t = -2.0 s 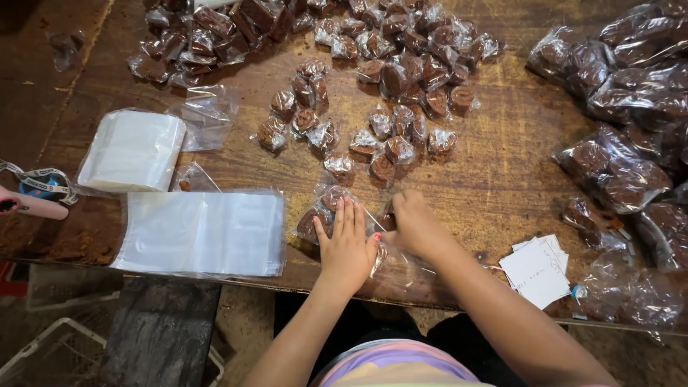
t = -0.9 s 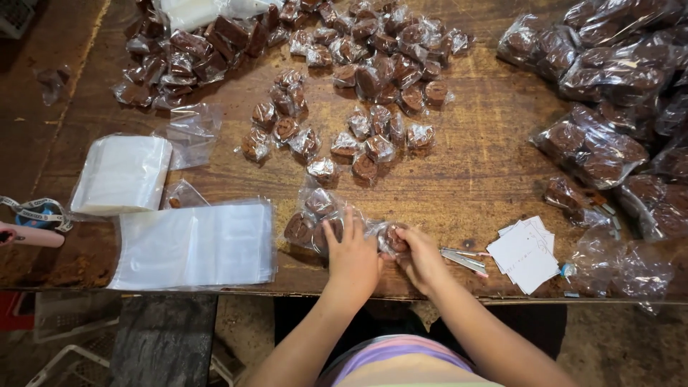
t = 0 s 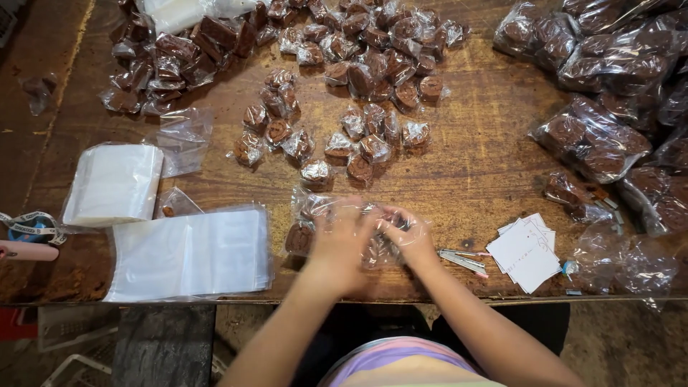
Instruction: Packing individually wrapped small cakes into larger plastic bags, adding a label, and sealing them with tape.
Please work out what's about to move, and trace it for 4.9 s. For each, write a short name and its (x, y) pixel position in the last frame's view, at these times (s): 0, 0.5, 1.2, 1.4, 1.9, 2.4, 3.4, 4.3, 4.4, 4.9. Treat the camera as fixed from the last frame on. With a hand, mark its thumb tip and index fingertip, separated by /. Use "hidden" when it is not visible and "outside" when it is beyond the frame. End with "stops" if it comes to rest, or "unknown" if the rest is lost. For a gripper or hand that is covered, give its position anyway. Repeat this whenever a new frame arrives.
white paper label: (525, 255) (525, 255) (525, 255) (525, 255) (525, 255) (525, 255) (499, 247) (368, 233) (357, 233) (345, 227)
left hand: (371, 287)/(374, 209) (357, 271)/(366, 216) (374, 269)/(365, 221) (373, 265)/(369, 222) (356, 264)/(361, 221) (367, 253)/(351, 211) (349, 270)/(352, 218) (323, 232)/(312, 205) (324, 232)/(313, 205) (346, 242)/(344, 212)
right hand: (375, 225)/(383, 209) (374, 225)/(381, 224) (380, 266)/(365, 263) (377, 274)/(367, 265) (369, 269)/(353, 251) (438, 257)/(429, 249) (520, 255)/(524, 255) (386, 237)/(388, 229) (374, 237)/(375, 232) (367, 235)/(363, 228)

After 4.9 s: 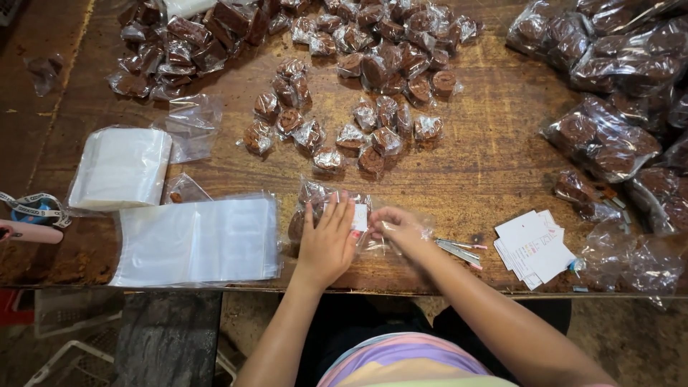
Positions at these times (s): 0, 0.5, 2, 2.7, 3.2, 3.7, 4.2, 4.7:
clear plastic bag of cakes: (346, 220) (343, 219) (402, 246) (404, 267) (411, 266) (409, 261) (403, 270) (410, 272)
small metal stapler: (459, 253) (459, 253) (459, 253) (457, 239) (456, 230) (431, 266) (417, 272) (441, 265)
left hand: (357, 231)/(355, 202) (366, 235)/(370, 211) (406, 266)/(398, 230) (404, 269)/(389, 272) (400, 285)/(405, 243) (404, 266)/(408, 237) (403, 269)/(411, 243) (413, 282)/(412, 264)
right hand: (375, 226)/(371, 219) (393, 241)/(372, 227) (406, 274)/(402, 274) (410, 282)/(404, 274) (453, 241)/(459, 232) (426, 264)/(423, 267) (396, 263)/(412, 269) (424, 262)/(420, 270)

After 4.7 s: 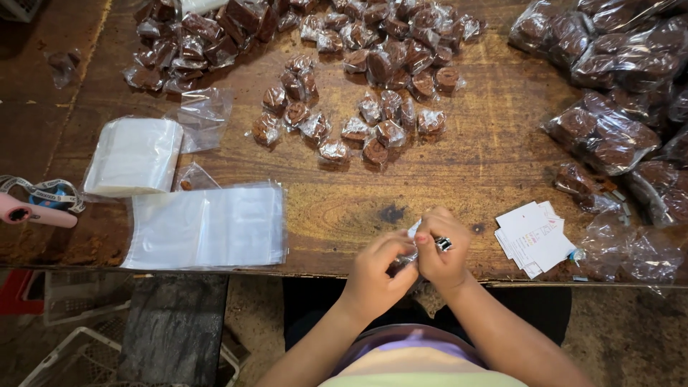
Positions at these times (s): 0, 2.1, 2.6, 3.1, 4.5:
clear plastic bag for cakes: hidden hidden hidden (211, 225) (351, 229)
small metal stapler: (439, 243) hidden hidden (473, 242) (473, 242)
right hand: (422, 237)/(419, 249) outside (364, 94)/(359, 79) (364, 152)/(366, 138) (373, 234)/(361, 208)

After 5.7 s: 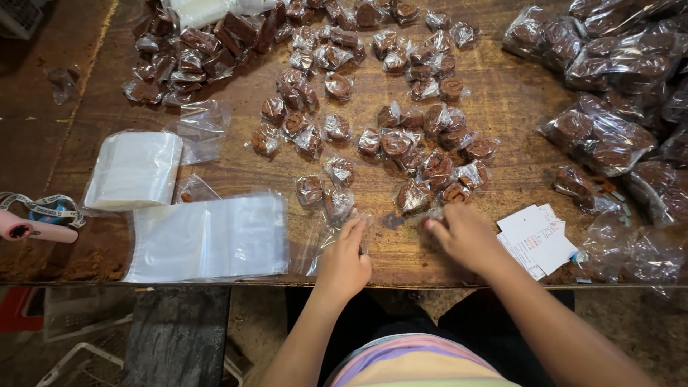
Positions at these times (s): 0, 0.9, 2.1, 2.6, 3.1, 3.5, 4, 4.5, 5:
clear plastic bag for cakes: (335, 239) (332, 235) (317, 239) (313, 239) (327, 236) (325, 230) (322, 229) (327, 237) (358, 241)
wrapped chocolate cake: (434, 224) (369, 217) (310, 251) (309, 250) (297, 243) (286, 238) (297, 237) hidden hidden
wrapped chocolate cake: (414, 197) (414, 197) (419, 210) hidden hidden hidden (311, 215) hidden hidden
wrapped chocolate cake: hidden hidden hidden (419, 172) (380, 239) (386, 245) (407, 231) (344, 239) hidden
left hand: (364, 263)/(366, 225) (366, 262)/(369, 218) (359, 230)/(362, 215) (365, 238)/(366, 232) (360, 240)/(352, 218) (321, 213)/(316, 188) (359, 247)/(358, 226) (370, 279)/(377, 233) (354, 228)/(346, 204)
right hand: (426, 227)/(444, 227) (370, 225)/(368, 207) (419, 202)/(411, 205) (413, 188)/(419, 171) (377, 264)/(373, 241) (395, 263)/(377, 236) (412, 239)/(397, 224) (341, 242)/(343, 216) (354, 235)/(361, 216)

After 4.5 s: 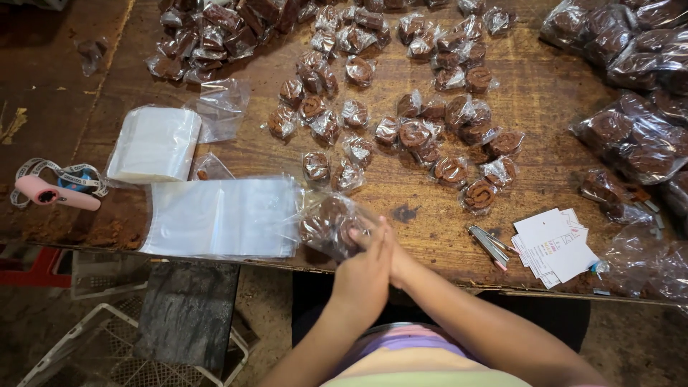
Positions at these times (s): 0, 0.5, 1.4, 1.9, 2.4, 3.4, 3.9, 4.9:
clear plastic bag for cakes: (335, 226) (367, 231) (385, 246) (384, 248) (369, 220) (346, 215) (353, 221) (362, 222)
wrapped chocolate cake: (353, 229) hidden hidden hidden hidden (338, 210) (341, 214) hidden
wrapped chocolate cake: (478, 196) (478, 196) (478, 196) (478, 196) (475, 199) (454, 249) (371, 236) hidden
left hand: (376, 270)/(386, 225) (363, 218)/(357, 194) (378, 227)/(372, 197) (376, 229)/(377, 203) (368, 235)/(352, 193) (390, 261)/(406, 221) (408, 278)/(432, 247) (377, 239)/(340, 193)
right hand: (350, 231)/(354, 205) (364, 225)/(372, 207) (383, 270)/(386, 263) (407, 277)/(390, 260) (469, 222)/(466, 193) (441, 248)/(426, 229) (368, 242)/(364, 210) (440, 183)/(438, 182)

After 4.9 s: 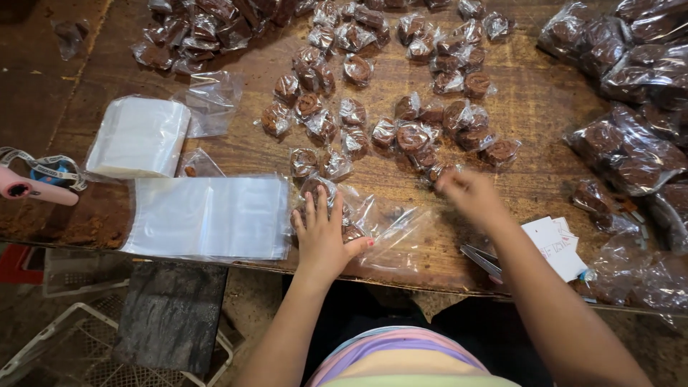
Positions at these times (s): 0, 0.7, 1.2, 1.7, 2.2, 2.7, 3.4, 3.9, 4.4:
clear plastic bag for cakes: (360, 226) (358, 226) (349, 221) (342, 222) (349, 213) (358, 216) (363, 215) (367, 221) (368, 224)
white paper label: hidden hidden hidden hidden hidden (546, 247) (528, 236) (531, 238) (498, 235)
left hand: (375, 243)/(338, 195) (375, 242)/(338, 198) (410, 252)/(413, 241) (391, 247)/(397, 211) (413, 250)/(432, 212) (379, 254)/(373, 199) (378, 245)/(372, 198) (382, 255)/(376, 202) (384, 235)/(377, 201)
right hand: (439, 188)/(437, 187) (406, 153)/(416, 133) (464, 212)/(433, 198) (376, 223)/(378, 195) (388, 215)/(391, 204) (389, 244)/(386, 222) (504, 254)/(533, 248) (517, 255)/(521, 259) (518, 237)/(522, 238)

